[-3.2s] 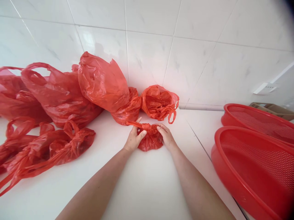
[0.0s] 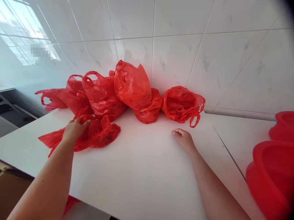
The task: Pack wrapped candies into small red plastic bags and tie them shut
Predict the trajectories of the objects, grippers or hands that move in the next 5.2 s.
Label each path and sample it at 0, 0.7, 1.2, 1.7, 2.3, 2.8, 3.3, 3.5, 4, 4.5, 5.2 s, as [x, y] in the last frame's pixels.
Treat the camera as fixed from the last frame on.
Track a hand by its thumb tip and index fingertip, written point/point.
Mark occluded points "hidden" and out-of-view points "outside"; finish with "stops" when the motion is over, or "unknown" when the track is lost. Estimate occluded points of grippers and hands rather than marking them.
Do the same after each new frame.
small red plastic bag: [79, 124] [83, 116] stops
small red plastic bag: hidden [188, 111] [187, 114] [160, 111] [159, 133] [162, 131] [165, 126] [168, 127] [178, 132] [175, 127] [171, 135]
left hand: [92, 120]/[85, 119] [165, 128]/[170, 124] [183, 121]/[187, 114] [163, 105]/[164, 108] [162, 124]/[160, 126] [166, 127]/[168, 127] [152, 121]/[150, 119] [154, 122]/[151, 119] [173, 141]/[170, 136] [153, 121]/[152, 122] [150, 129]/[154, 123]
right hand: [175, 133]/[173, 134] [189, 125]/[201, 115] [184, 126]/[182, 125] [182, 128]/[185, 118] [176, 130]/[176, 125] [170, 135]/[171, 132] [194, 133]/[196, 132] [197, 131]/[199, 130] [183, 132]/[186, 126] [200, 131]/[202, 131] [193, 133]/[193, 134]

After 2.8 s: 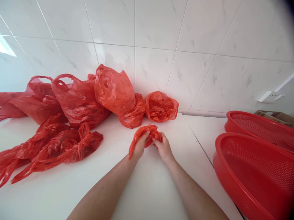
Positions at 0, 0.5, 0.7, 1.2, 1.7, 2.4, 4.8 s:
small red plastic bag: [146, 134] [148, 130] [151, 130] [160, 134] [157, 129] [155, 137] [153, 142]
left hand: [149, 130]/[151, 130] [136, 125]/[134, 124] [138, 126]/[135, 124] [157, 143]/[154, 138] [137, 126]/[136, 127] [134, 133]/[138, 127] unknown
right hand: [153, 137]/[154, 134] [174, 133]/[175, 132] [176, 131]/[177, 130] [165, 133]/[167, 127] [178, 131]/[180, 131] [173, 133]/[173, 134] [163, 135]/[160, 135]

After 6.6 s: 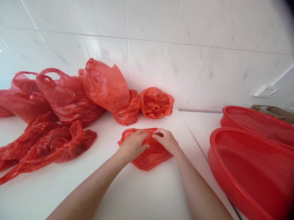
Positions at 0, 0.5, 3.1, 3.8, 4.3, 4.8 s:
small red plastic bag: [149, 150] [147, 141] [143, 134] stops
red plastic colander basket: [254, 169] [254, 169] [206, 126] [229, 145] [245, 157] [275, 178]
left hand: [147, 146]/[150, 137] [141, 143]/[143, 139] [140, 149]/[148, 148] stops
right hand: [153, 136]/[153, 135] [150, 152]/[148, 135] [211, 145]/[209, 146] [224, 167]/[218, 155] unknown

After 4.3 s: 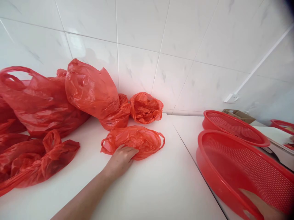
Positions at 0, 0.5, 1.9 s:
red plastic colander basket: [225, 156] [247, 173] [247, 173]
red plastic colander basket: [234, 128] [234, 128] [214, 126]

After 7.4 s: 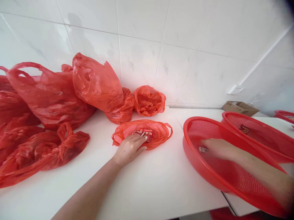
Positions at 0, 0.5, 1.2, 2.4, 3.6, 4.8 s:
small red plastic bag: [143, 134] [143, 135] [141, 136] [138, 123] [142, 134] [143, 136]
single wrapped candy: [203, 149] [153, 139] hidden hidden hidden hidden
left hand: [144, 146]/[147, 141] [123, 131]/[120, 121] [118, 124]/[118, 128] [122, 122]/[115, 112] [131, 125]/[132, 124] [143, 129]/[135, 118]
right hand: [206, 145]/[209, 147] [155, 142]/[153, 139] [160, 125]/[160, 126] [159, 122]/[157, 106] [154, 119]/[152, 124] [139, 124]/[141, 128]

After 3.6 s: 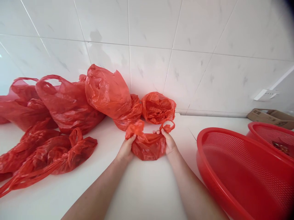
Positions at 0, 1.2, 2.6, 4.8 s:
small red plastic bag: [148, 144] [149, 147] [152, 148] [90, 136]
left hand: [137, 134]/[138, 132] [149, 140]/[142, 127] [145, 137]/[146, 130] [94, 132]/[89, 128]
right hand: [161, 129]/[160, 134] [146, 133]/[148, 138] [158, 133]/[154, 130] [156, 134]/[156, 137]

